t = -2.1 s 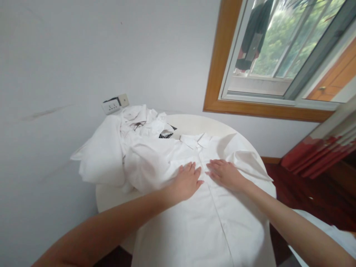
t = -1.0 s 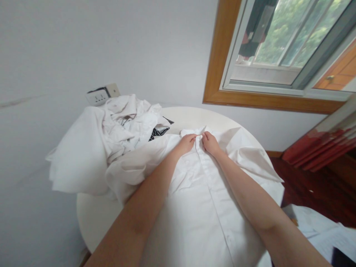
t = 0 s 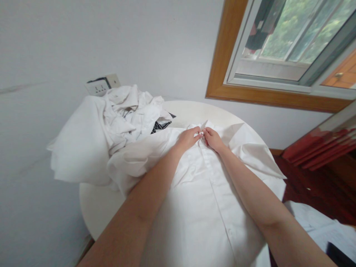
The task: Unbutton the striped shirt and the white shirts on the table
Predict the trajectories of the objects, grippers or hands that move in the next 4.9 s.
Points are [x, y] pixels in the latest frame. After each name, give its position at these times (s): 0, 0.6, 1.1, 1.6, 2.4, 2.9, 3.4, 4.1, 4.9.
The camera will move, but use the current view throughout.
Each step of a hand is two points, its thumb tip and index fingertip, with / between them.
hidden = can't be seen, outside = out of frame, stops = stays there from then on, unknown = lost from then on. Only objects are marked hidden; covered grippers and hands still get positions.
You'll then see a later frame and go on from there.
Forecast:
white button-up shirt: [209, 191] [209, 191] [210, 188] [208, 189] [209, 191] [205, 187] [207, 178] [203, 175] [204, 181]
left hand: [202, 135]/[201, 134] [201, 134]/[200, 134] [199, 135]/[204, 135] [204, 150]/[205, 149] [205, 150]/[205, 152] [202, 148]/[206, 148] [210, 151]/[211, 152] [205, 147]/[205, 146] [196, 139]/[199, 137]
right hand: [203, 130]/[204, 136] [203, 130]/[204, 135] [218, 122]/[216, 128] [218, 123]/[217, 128] [214, 123]/[215, 130] unknown

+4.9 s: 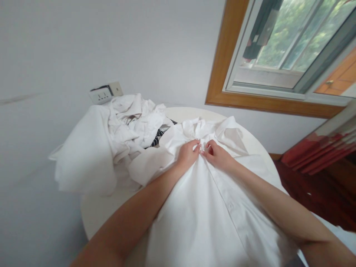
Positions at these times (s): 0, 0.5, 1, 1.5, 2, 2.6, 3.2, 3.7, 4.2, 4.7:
white button-up shirt: [209, 189] [208, 194] [209, 194] [211, 189] [211, 189] [212, 189] [212, 190] [209, 190] [207, 181] [206, 180]
left hand: [199, 146]/[202, 144] [200, 146]/[201, 146] [201, 148]/[202, 148] [202, 150]/[206, 148] [215, 159]/[215, 161] [219, 161]/[214, 163] [228, 177]/[225, 180] [226, 174]/[224, 179] [216, 162]/[215, 161] [216, 163]/[214, 163]
right hand: [202, 152]/[206, 149] [205, 153]/[209, 159] [209, 150]/[214, 157] [219, 141]/[221, 149] [223, 141]/[222, 148] [220, 143]/[221, 151] [232, 136]/[229, 143] [235, 133]/[233, 140] [231, 130]/[228, 136] [228, 129]/[227, 136]

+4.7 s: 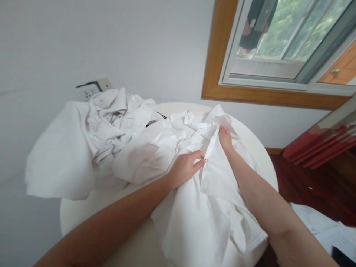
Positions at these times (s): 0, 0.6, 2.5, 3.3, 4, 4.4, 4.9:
white button-up shirt: [196, 178] [196, 174] hidden [78, 136] [73, 141] stops
left hand: [206, 161]/[204, 161] [181, 164]/[169, 147] unknown
right hand: [221, 124]/[220, 132] [209, 137]/[218, 129] [203, 158]/[197, 156] [208, 158]/[202, 154] [205, 158]/[210, 146] unknown

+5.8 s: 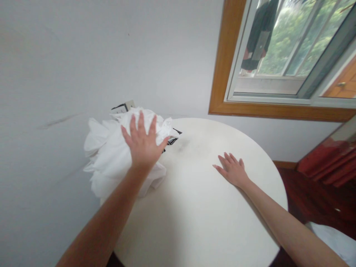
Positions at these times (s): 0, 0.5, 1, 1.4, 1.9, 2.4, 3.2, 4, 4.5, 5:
white button-up shirt: [120, 150] [123, 143] [131, 118] [146, 116] [221, 190] [214, 192] [219, 185] [203, 167] [204, 183] [207, 183]
left hand: [169, 137]/[155, 117] [138, 128]/[131, 123] [125, 93]/[120, 102] [130, 78]/[133, 90] [240, 203]/[239, 182] [211, 186]/[210, 173] [178, 159]/[183, 150] [171, 146]/[174, 144] [205, 171]/[212, 161] [215, 188]/[217, 176]

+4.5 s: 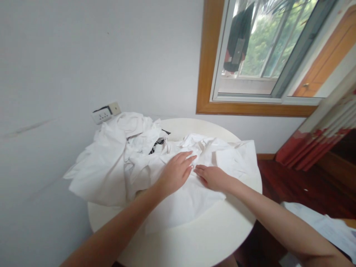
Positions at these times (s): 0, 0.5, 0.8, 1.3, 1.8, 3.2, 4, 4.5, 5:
white button-up shirt: [192, 178] [195, 179] [193, 182] [192, 182] [192, 171] [202, 174] [197, 175] [197, 174] [196, 170]
left hand: [191, 167]/[197, 158] [202, 182]/[204, 171] [195, 166]/[197, 152] [186, 150]/[185, 142] [184, 133]/[186, 134] [202, 186]/[203, 171] [179, 201]/[166, 204] [174, 193]/[163, 198] [160, 179]/[157, 183]
right hand: [202, 178]/[194, 173] [217, 141]/[220, 139] [218, 152]/[220, 150] [229, 147]/[224, 149] [236, 135]/[229, 132] [220, 162]/[223, 164] [219, 172]/[210, 166] [221, 161]/[218, 161] [234, 154]/[228, 152]

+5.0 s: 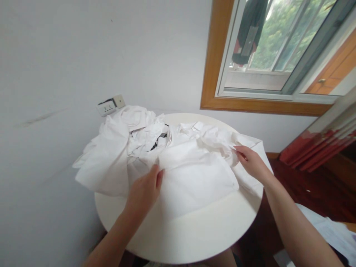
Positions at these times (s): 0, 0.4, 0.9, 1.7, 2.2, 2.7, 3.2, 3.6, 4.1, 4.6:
white button-up shirt: [197, 167] [195, 161] [200, 170] [195, 191] [198, 196] [200, 195] [203, 194] [201, 196] [199, 199] [197, 205]
left hand: [161, 173]/[159, 177] [154, 164]/[155, 168] [175, 230]/[174, 204] [156, 190]/[153, 179] [161, 202]/[162, 185] [194, 174]/[196, 166] [191, 176]/[193, 163] [189, 188]/[192, 173] [183, 202]/[189, 182] [186, 154]/[187, 153]
right hand: [237, 153]/[230, 150] [246, 133]/[240, 129] [235, 177]/[232, 170] [261, 149]/[256, 150] outside/[209, 243] [243, 166]/[248, 177] [250, 148]/[251, 149] unknown

